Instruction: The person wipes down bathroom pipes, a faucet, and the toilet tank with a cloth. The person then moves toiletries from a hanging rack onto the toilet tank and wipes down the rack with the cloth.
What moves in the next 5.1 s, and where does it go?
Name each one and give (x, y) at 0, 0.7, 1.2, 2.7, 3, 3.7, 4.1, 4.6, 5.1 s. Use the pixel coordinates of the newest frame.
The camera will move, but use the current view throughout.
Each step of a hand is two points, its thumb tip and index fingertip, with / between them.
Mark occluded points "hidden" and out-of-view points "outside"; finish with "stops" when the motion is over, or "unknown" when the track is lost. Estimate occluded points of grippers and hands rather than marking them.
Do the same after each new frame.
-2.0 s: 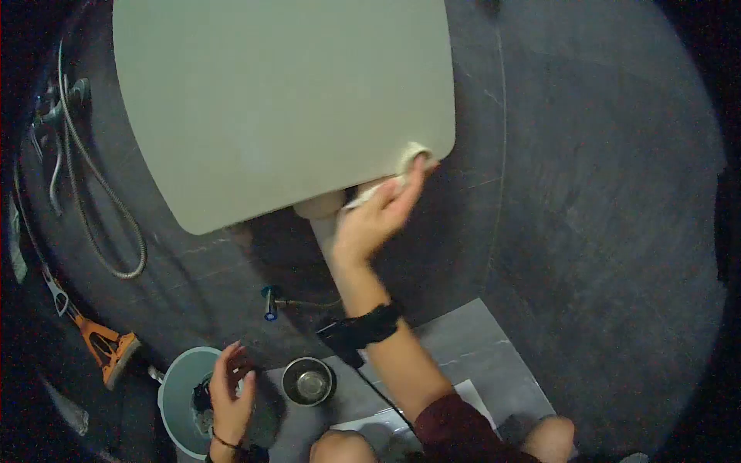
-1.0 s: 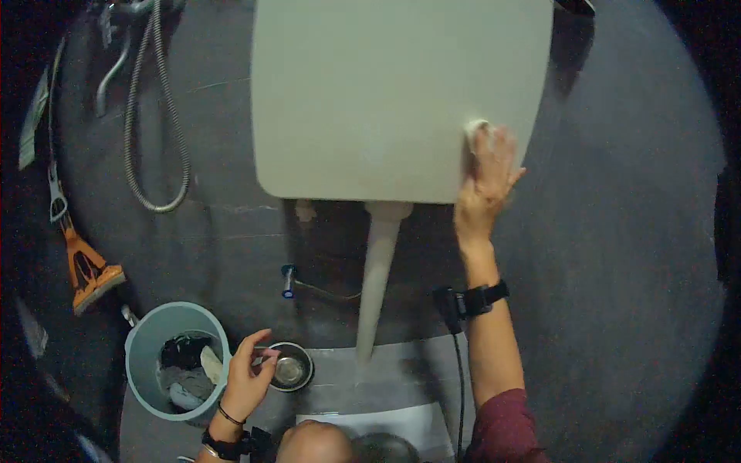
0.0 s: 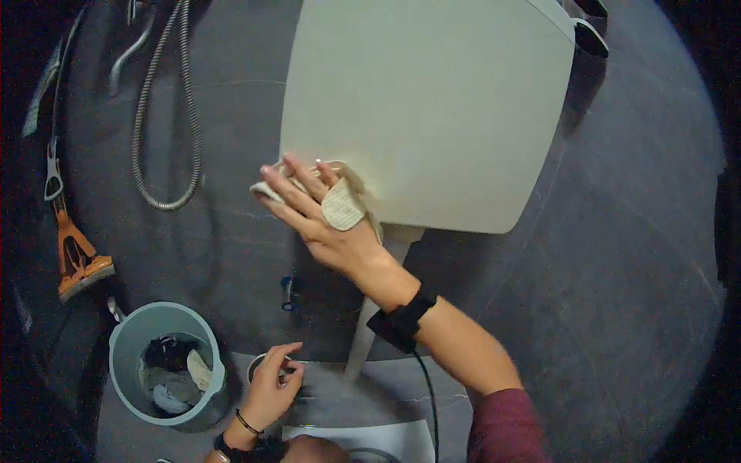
cream cleaning cloth: (330, 194) (341, 147) (463, 80) hidden (505, 152) (534, 36) (576, 39) hidden hidden
left hand: (300, 370)/(298, 344) (294, 355)/(293, 332) (292, 354)/(291, 332) (154, 406)/(136, 404) (158, 372)/(125, 347) (262, 147)/(238, 68) outside unknown
right hand: (317, 209)/(270, 184) (313, 183)/(263, 165) (434, 82)/(414, 35) (475, 110)/(476, 85) (501, 179)/(507, 146) (518, 52)/(515, 26) (585, 30)/(582, 44) unknown

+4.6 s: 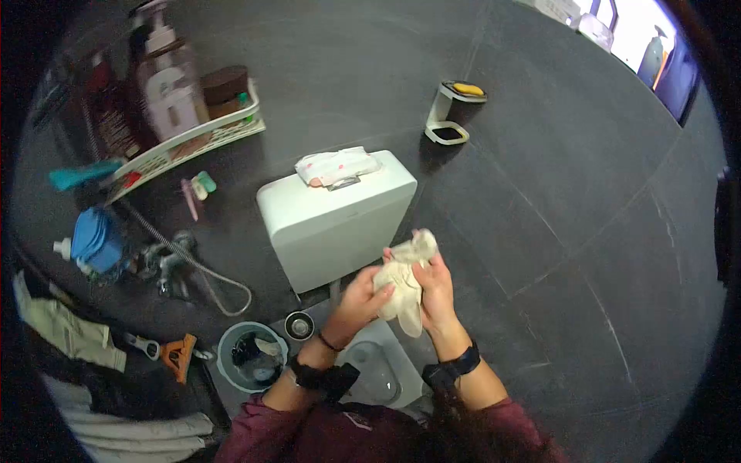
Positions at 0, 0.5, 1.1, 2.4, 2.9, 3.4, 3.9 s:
cream cleaning cloth: (405, 278) (347, 300) (246, 231) (267, 189) (275, 190) (282, 190) (293, 183)
white and purple soft pack: (337, 167) (337, 167) (370, 113) hidden hidden hidden hidden
left hand: (390, 284)/(388, 266) (343, 291)/(345, 274) (244, 229)/(241, 218) (271, 199)/(265, 181) unknown
right hand: (412, 262)/(417, 230) (405, 220)/(392, 193) (403, 117)/(401, 104) (609, 31)/(618, 32) unknown

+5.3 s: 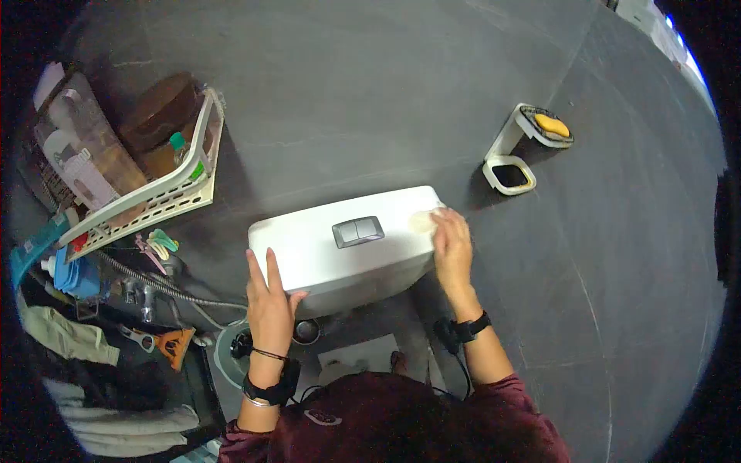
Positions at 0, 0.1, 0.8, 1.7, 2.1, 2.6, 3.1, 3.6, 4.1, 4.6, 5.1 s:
cream cleaning cloth: (428, 221) (437, 213) (371, 211) (368, 211) (403, 203) (397, 215) (382, 230) (359, 233) (327, 241) (328, 250) (372, 222)
left hand: (300, 290)/(269, 245) (305, 292)/(271, 244) (345, 289)/(321, 218) unknown
right hand: (440, 228)/(436, 214) (442, 222)/(439, 209) (376, 224)/(369, 202) (376, 225)/(370, 199) (410, 212)/(401, 194) (411, 224)/(402, 205) (397, 240)/(388, 219) (371, 250)/(365, 221) (320, 256)/(315, 231) (332, 257)/(322, 232) (387, 231)/(378, 210)

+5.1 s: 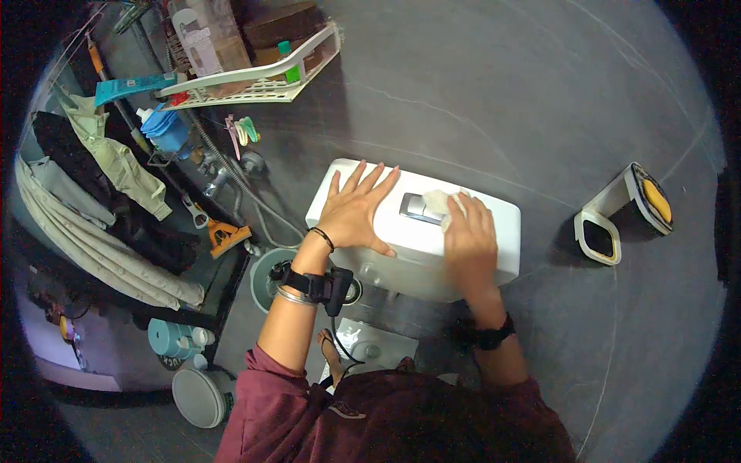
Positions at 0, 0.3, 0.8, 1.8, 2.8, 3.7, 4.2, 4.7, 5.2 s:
cream cleaning cloth: (443, 207) (498, 218) (502, 216) (474, 272) (482, 265) (367, 256) (314, 195) (327, 197) (304, 227)
left hand: (385, 252)/(396, 165) (386, 252)/(394, 169) (386, 255)/(398, 176) (358, 251)/(348, 207) (335, 313)/(321, 295) (299, 340)/(288, 328) (270, 324)/(264, 314) (293, 317)/(288, 306) (288, 271)/(275, 250)
right hand: (453, 223)/(454, 198) (500, 231)/(505, 211) (509, 226)/(510, 208) (474, 285)/(461, 271) (491, 281)/(471, 268) (389, 274)/(369, 259) (320, 195)/(313, 188) (320, 202)/(323, 185) (303, 229)/(304, 221)

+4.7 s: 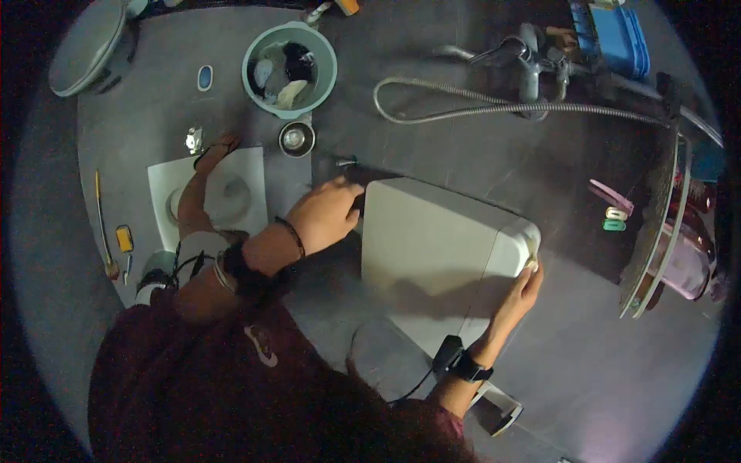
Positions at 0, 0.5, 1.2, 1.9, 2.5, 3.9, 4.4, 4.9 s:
cream cleaning cloth: (531, 265) (492, 219) (529, 246) (538, 223) (407, 182) (472, 206) (369, 185) (384, 211)
left hand: (356, 211)/(359, 186) (454, 222)/(475, 195) (526, 240)/(537, 227) (534, 262)/(537, 267) (424, 191)/(422, 181) (474, 236)/(488, 221) (375, 185)/(374, 171) (393, 218)/(385, 206)
right hand: (531, 264)/(537, 252) (490, 219)/(496, 217) (522, 296)/(540, 290) (504, 327)/(518, 320) (502, 323)/(512, 314) stops

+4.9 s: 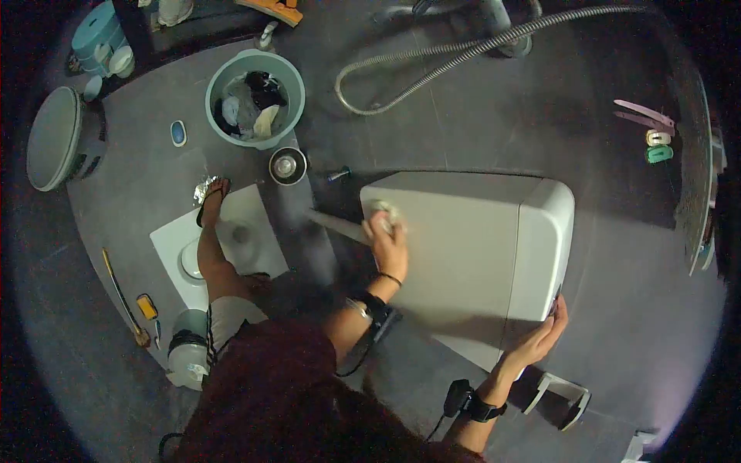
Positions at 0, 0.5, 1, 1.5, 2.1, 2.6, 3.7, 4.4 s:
cream cleaning cloth: (384, 215) (439, 215) (478, 298) (567, 321) (553, 378) (502, 419) (501, 397) (506, 399)
left hand: (396, 221)/(384, 210) (457, 226)/(448, 216) (480, 316)/(482, 312) (580, 309)/(588, 287) unknown
right hand: (554, 312)/(560, 297) (549, 320)/(558, 301) (533, 361)/(550, 349) (570, 318)/(578, 298) (558, 379)/(565, 371) (509, 422)/(511, 415) (510, 398)/(518, 389) (514, 399)/(521, 390)

